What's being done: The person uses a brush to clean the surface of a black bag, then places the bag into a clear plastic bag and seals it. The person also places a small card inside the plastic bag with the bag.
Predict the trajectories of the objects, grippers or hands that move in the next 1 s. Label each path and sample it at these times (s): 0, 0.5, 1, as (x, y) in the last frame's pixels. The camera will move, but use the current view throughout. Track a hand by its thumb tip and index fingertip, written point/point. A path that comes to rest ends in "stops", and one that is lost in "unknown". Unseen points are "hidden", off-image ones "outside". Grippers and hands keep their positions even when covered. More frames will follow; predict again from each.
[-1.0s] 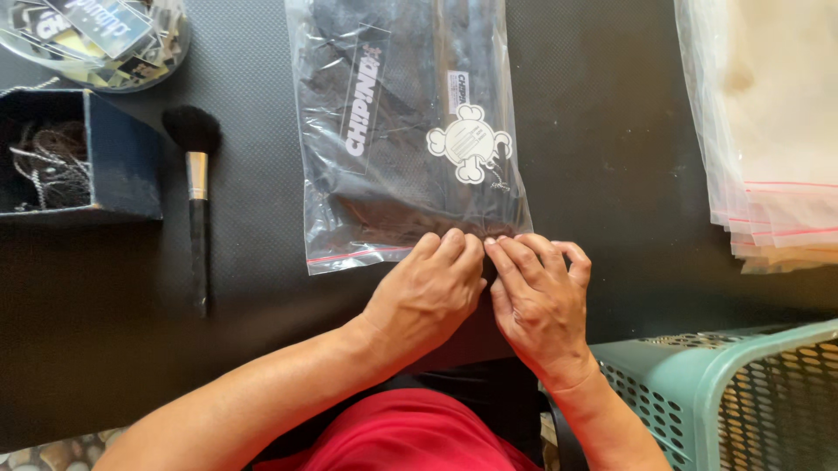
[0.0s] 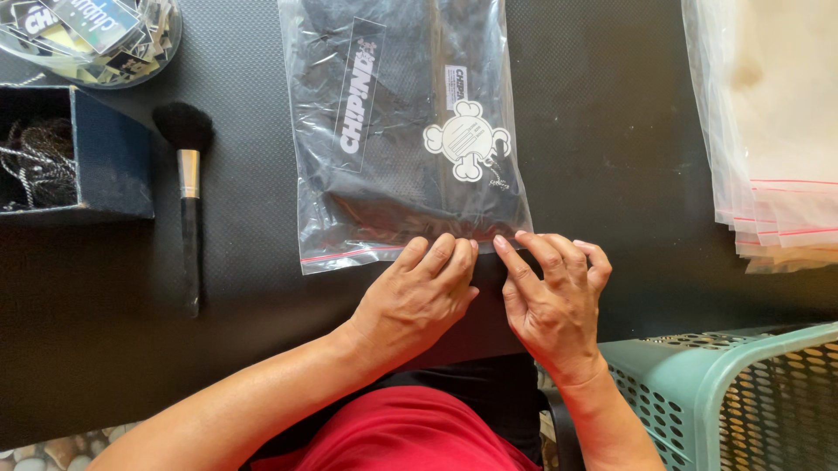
left hand: (478, 285)/(469, 259) (478, 281)/(467, 261) (481, 277)/(478, 232)

